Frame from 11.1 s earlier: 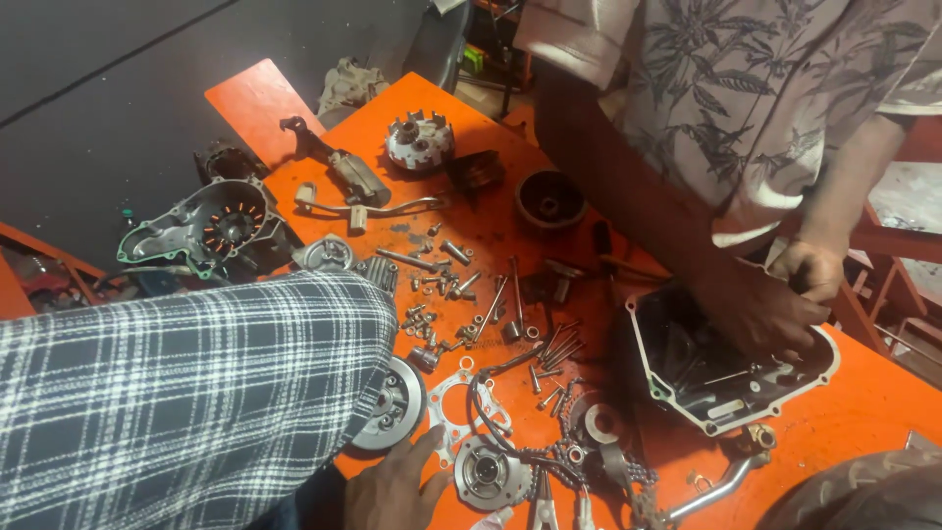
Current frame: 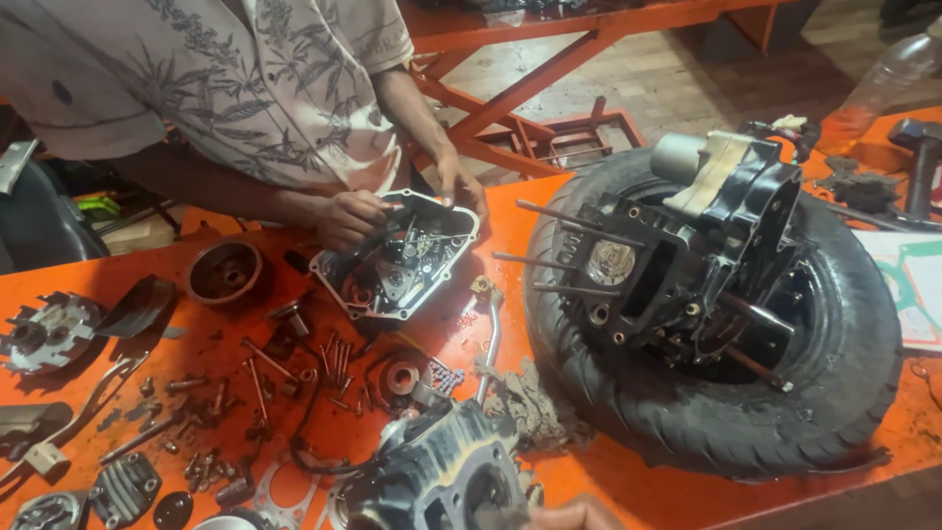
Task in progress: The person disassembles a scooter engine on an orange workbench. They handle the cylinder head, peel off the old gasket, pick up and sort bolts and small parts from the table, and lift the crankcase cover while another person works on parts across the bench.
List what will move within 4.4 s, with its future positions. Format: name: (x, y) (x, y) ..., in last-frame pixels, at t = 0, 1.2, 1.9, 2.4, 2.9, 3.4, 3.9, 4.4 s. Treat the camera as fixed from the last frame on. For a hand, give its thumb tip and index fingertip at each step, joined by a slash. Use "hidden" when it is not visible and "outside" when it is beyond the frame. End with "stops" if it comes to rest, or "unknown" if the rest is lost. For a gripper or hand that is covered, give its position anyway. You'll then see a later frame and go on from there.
finned metal cylinder head: hidden (498, 488) (492, 451) (493, 451) (489, 454) (490, 460) (487, 455) (489, 448)

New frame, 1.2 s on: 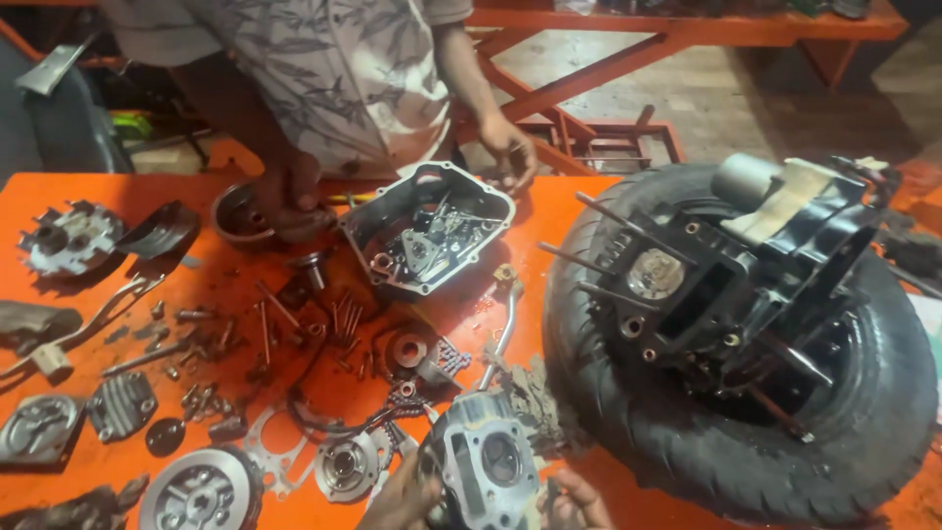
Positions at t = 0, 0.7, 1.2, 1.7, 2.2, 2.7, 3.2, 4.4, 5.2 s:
finned metal cylinder head: (483, 465) (489, 428) (490, 429) (485, 430) (486, 436) (484, 431) (488, 424) (488, 424) (480, 458)
right hand: (562, 481)/(556, 459) (535, 434)/(538, 418) (527, 451)/(528, 436) (524, 454)/(526, 440) (535, 437)/(535, 422) (530, 468)/(528, 450) (529, 463)/(526, 447) (532, 436)/(536, 417) (498, 457)/(499, 439)

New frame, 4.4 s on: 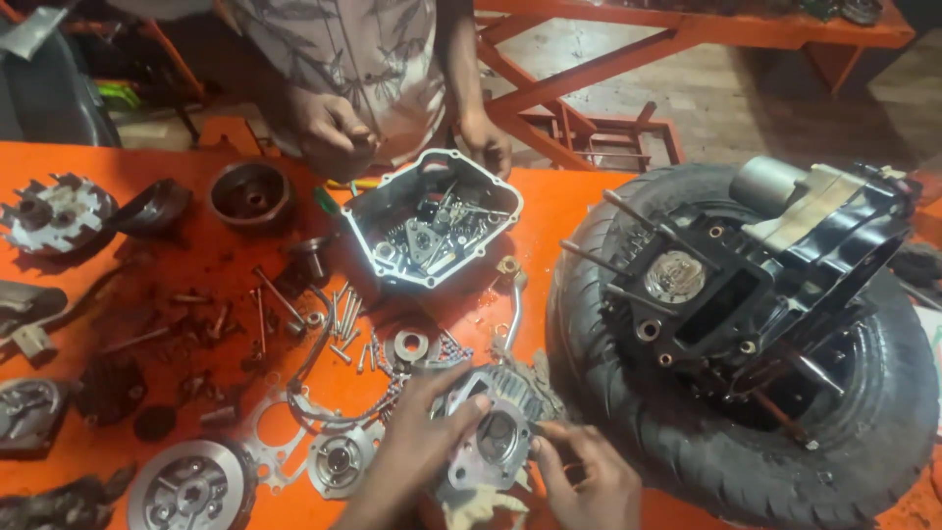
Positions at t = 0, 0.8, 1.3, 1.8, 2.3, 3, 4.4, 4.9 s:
finned metal cylinder head: (490, 431) (477, 461) (486, 463) (480, 434) (448, 434) (469, 440) stops
left hand: (484, 406)/(465, 368) (462, 470)/(439, 437) (467, 447)/(448, 403) (489, 417)/(475, 370) (456, 519)/(394, 393) (489, 523)/(414, 419) (450, 480)/(419, 414) (467, 491)/(416, 420)
right hand: (535, 445)/(540, 425) (499, 466)/(501, 447) (537, 462)/(537, 447) (535, 459)/(529, 438) (511, 471)/(510, 459) (489, 432)/(493, 418) (482, 441)/(480, 429) (483, 450)/(483, 432)

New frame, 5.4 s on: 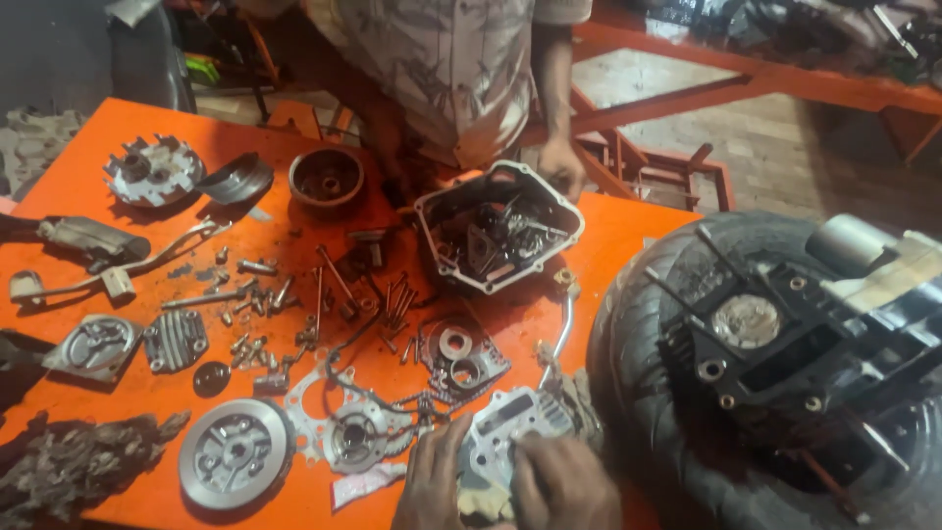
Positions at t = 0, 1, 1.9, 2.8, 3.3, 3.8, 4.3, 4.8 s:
finned metal cylinder head: (508, 445) (506, 445) (509, 451) (505, 447) (493, 457) (495, 453) (508, 441) (514, 430)
left hand: (507, 506)/(460, 414) (481, 478)/(456, 417) (467, 475)/(447, 422) (466, 471)/(443, 421) (473, 479)/(433, 425) outside/(419, 427) (496, 521)/(447, 401) (488, 398)/(523, 324)
right hand: (523, 455)/(526, 440) (525, 454)/(527, 442) (535, 436)/(538, 428) (522, 422)/(526, 408) (495, 451)/(495, 443) (526, 450)/(530, 439) (543, 484)/(545, 469) (568, 459)/(568, 436)

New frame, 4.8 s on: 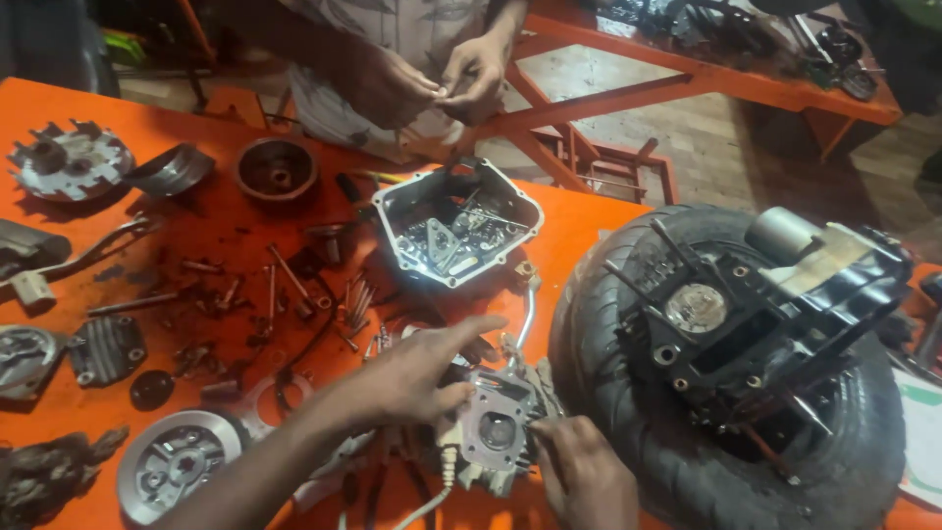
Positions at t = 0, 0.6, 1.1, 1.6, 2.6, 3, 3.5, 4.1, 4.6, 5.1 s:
finned metal cylinder head: (493, 424) (482, 440) (476, 445) (472, 445) (472, 441) (467, 434) stops
left hand: (466, 394)/(500, 318) (469, 413)/(454, 380) (462, 418)/(449, 384) (461, 419)/(448, 386) (462, 416)/(450, 382) (454, 408)/(443, 376) (453, 405)/(440, 372) (453, 404)/(441, 372) (452, 403)/(440, 371) (469, 409)/(453, 377)
right hand: (544, 449)/(544, 427) (527, 479)/(520, 454) (532, 490)/(520, 453) (531, 477)/(515, 446) (516, 483)/(506, 455) (504, 481)/(504, 462) (501, 472)/(502, 451) (495, 470)/(498, 450) (495, 470)/(497, 444) (492, 475)/(496, 458)

